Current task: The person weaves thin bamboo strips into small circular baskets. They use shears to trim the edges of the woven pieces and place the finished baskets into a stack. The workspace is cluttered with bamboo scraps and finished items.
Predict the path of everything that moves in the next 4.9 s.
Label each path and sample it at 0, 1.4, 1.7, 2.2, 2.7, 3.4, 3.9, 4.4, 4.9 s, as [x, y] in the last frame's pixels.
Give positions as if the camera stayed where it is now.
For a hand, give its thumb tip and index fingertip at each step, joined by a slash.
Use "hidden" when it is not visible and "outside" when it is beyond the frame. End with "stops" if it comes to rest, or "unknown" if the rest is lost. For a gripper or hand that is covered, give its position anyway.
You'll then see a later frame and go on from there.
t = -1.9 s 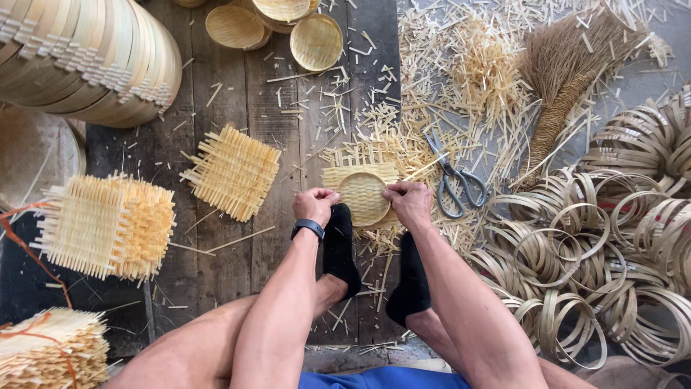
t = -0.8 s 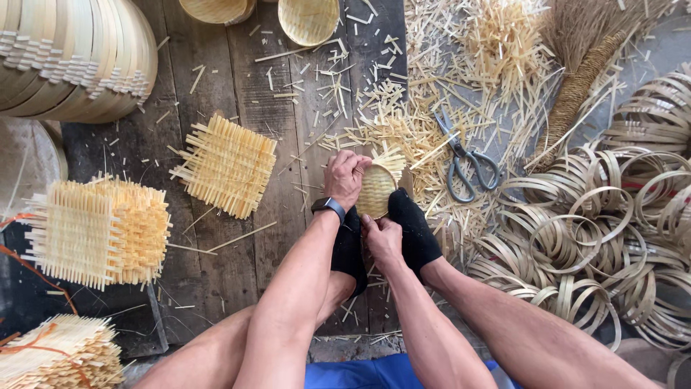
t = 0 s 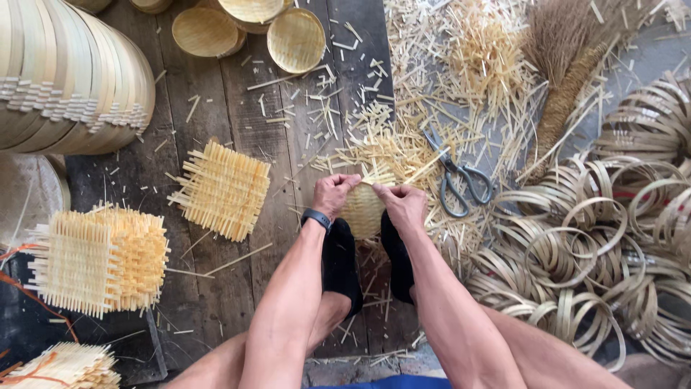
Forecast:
metal shears: [453, 171] [452, 176] [457, 215] [439, 206] [438, 196] [427, 196] [432, 196] [428, 193] [424, 191]
round wooden mold with block handle: hidden [377, 189] [366, 189] [379, 198] [380, 196] [382, 202] stops
woven bamboo basket piece: [364, 203] [376, 182] [366, 185] [381, 192] [381, 191] [382, 197] stops
bamboo rim ring: [363, 209] [376, 187] [366, 189] [381, 197] [381, 195] [382, 201] stops
left hand: [357, 178]/[356, 181] [377, 204]/[378, 177] [374, 198]/[352, 170] [389, 209]/[372, 186] [370, 211]/[382, 184] [387, 215]/[382, 189] [385, 219]/[391, 192] [383, 218]/[376, 189] [379, 217]/[365, 195]
right hand: [377, 186]/[384, 193] [455, 209]/[465, 193] [448, 230]/[469, 223] [455, 213]/[463, 211] [453, 204]/[464, 195] [445, 203]/[454, 197] [451, 199]/[459, 197] [450, 200]/[456, 194] [441, 202]/[452, 194]

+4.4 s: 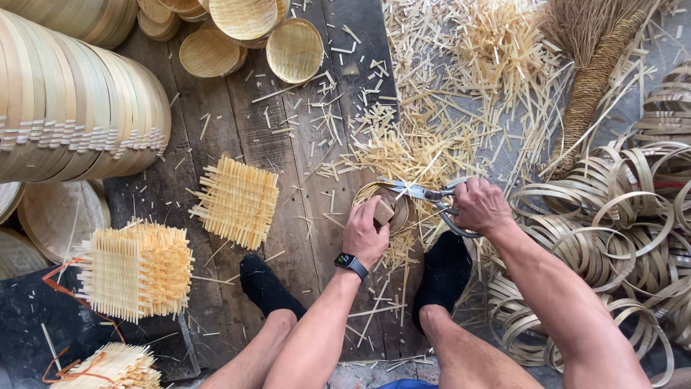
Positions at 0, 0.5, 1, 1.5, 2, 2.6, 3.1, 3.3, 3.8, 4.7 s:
metal shears: [435, 196] [429, 194] [441, 197] [433, 196] [423, 200] [465, 169] stops
round wooden mold with block handle: [382, 210] [382, 209] [380, 214] [380, 214] [378, 216] [377, 217] [388, 229] [384, 228] [372, 229] [376, 250]
woven bamboo basket piece: [382, 205] [382, 205] [380, 209] [380, 210] [378, 213] [378, 214] [389, 222] [385, 223] [372, 230] [378, 238]
bamboo rim ring: [382, 209] [382, 208] [380, 213] [380, 212] [378, 215] [378, 215] [389, 224] [385, 224] [372, 230] [378, 238]
left hand: [386, 224]/[376, 195] [383, 222]/[369, 200] [374, 228]/[381, 202] [389, 223]/[376, 202] [373, 227]/[381, 207] [360, 206]/[350, 199] [371, 211]/[368, 202] [368, 210]/[364, 203] [355, 240]/[364, 236] [377, 249]/[376, 228]
right hand: [462, 201]/[468, 195] [449, 204]/[462, 195] [452, 211]/[473, 193] [447, 206]/[466, 194] [440, 209]/[460, 194] [459, 203]/[475, 185] [408, 215]/[408, 211] [404, 214]/[405, 213] [399, 228]/[399, 230] [394, 240]/[386, 228]

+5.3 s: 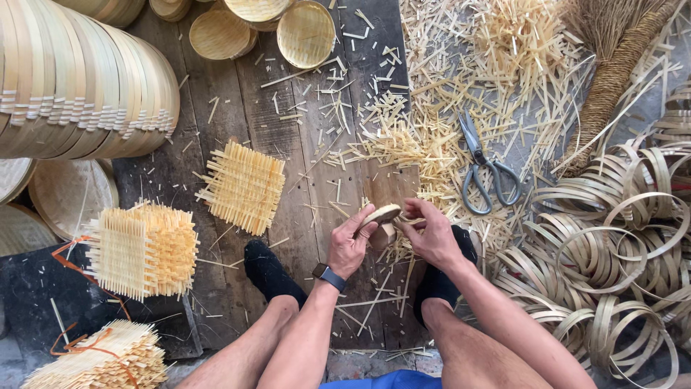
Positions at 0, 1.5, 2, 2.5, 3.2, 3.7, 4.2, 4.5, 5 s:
round wooden mold with block handle: [381, 227] [413, 226] [376, 218] [370, 209] hidden hidden hidden hidden hidden
woven bamboo basket piece: [382, 213] [284, 55] outside stops
bamboo rim ring: [382, 213] [284, 55] outside stops
woven bamboo basket piece: [243, 187] [243, 187] [243, 187] [241, 181] [360, 207] [368, 208] [367, 206] [367, 199] [384, 211]
left hand: [375, 224]/[371, 205] [264, 109]/[280, 108] [360, 209]/[357, 203] [266, 209]/[248, 195] [348, 243]/[361, 229] [345, 210]/[337, 200] [333, 216]/[327, 209] [252, 144]/[260, 103] [336, 193]/[315, 175]
right hand: [400, 226]/[404, 204] [426, 214]/[423, 222] [397, 207]/[392, 209] [390, 215]/[384, 211] [415, 198]/[401, 198] [396, 206]/[398, 200] [396, 204]/[400, 198] [395, 200]/[400, 196] [453, 184]/[462, 174]

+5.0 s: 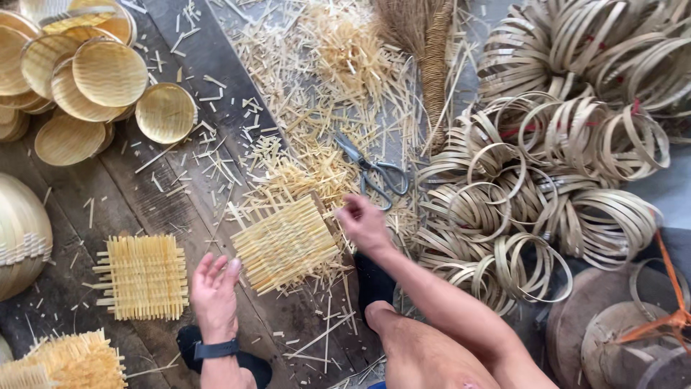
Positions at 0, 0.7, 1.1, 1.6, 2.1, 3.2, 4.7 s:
bamboo rim ring: hidden [435, 257] [342, 346] [317, 336] [270, 295] [297, 243] [297, 247]
left hand: [236, 265]/[211, 256] [287, 268]/[285, 252] [243, 267]/[286, 316] [232, 269]/[263, 313] [221, 272]/[238, 283] [271, 256]/[244, 257] [275, 255]/[269, 253]
right hand: [337, 212]/[343, 200] [437, 240]/[426, 234] [294, 316]/[294, 304] [274, 315]/[265, 309] [282, 244]/[295, 270] [317, 226]/[332, 208] [316, 235]/[318, 229]

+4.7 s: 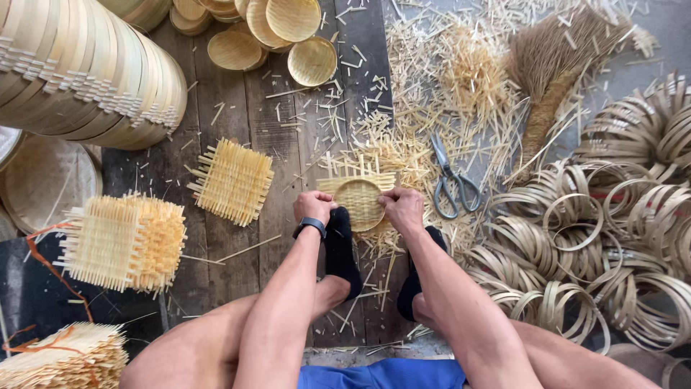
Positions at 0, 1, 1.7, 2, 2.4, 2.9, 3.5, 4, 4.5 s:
metal shears: [448, 176] [448, 176] [448, 176] [448, 176] [448, 176] [448, 176] [446, 181] [438, 206] [413, 194]
round wooden mold with block handle: hidden hidden hidden hidden hidden hidden [373, 197] [359, 182] [366, 185]
woven bamboo basket piece: [357, 199] [376, 183] [374, 191] [371, 188] [365, 194] [370, 182] [390, 179] [371, 163] [376, 167]
bamboo rim ring: [357, 204] [365, 192] [364, 201] [361, 201] [359, 208] [359, 187] [372, 197] [359, 181] [366, 185]
left hand: [334, 204]/[329, 199] [356, 171]/[355, 161] [357, 174]/[355, 173] [353, 173]/[350, 173] [354, 179]/[353, 183] [356, 196]/[355, 184] [362, 212]/[375, 187] [371, 190]/[352, 176] [378, 196]/[360, 180]
right hand: [381, 199]/[384, 196] [362, 206]/[363, 228] [365, 217]/[360, 228] [365, 211]/[367, 225] [373, 184]/[379, 198] [481, 161]/[501, 170] [447, 207]/[457, 198] [436, 220]/[450, 214] [433, 198]/[437, 196]

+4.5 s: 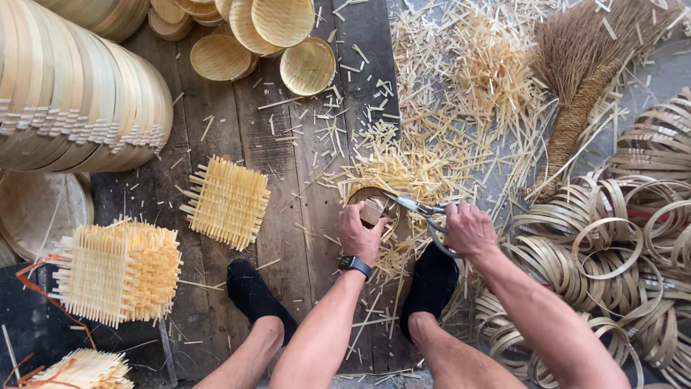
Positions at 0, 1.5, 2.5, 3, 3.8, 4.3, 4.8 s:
round wooden mold with block handle: [370, 209] [381, 217] [376, 221] [377, 222] [374, 224] [368, 226] [367, 224]
woven bamboo basket piece: [370, 205] [380, 215] [376, 216] [377, 218] [373, 220] stops
bamboo rim ring: [370, 209] [380, 217] [376, 218] [377, 220] [373, 222] stops
left hand: [384, 219]/[363, 204] [383, 230]/[375, 205] [386, 232]/[371, 210] [384, 233]/[371, 211] [375, 237]/[372, 211] [381, 240]/[354, 192] [382, 234]/[343, 197]
right hand: [451, 216]/[456, 214] [457, 213]/[464, 210] [449, 223]/[463, 201] [437, 229]/[457, 204] [440, 216]/[452, 206] [432, 227]/[449, 211] [441, 218]/[447, 213]

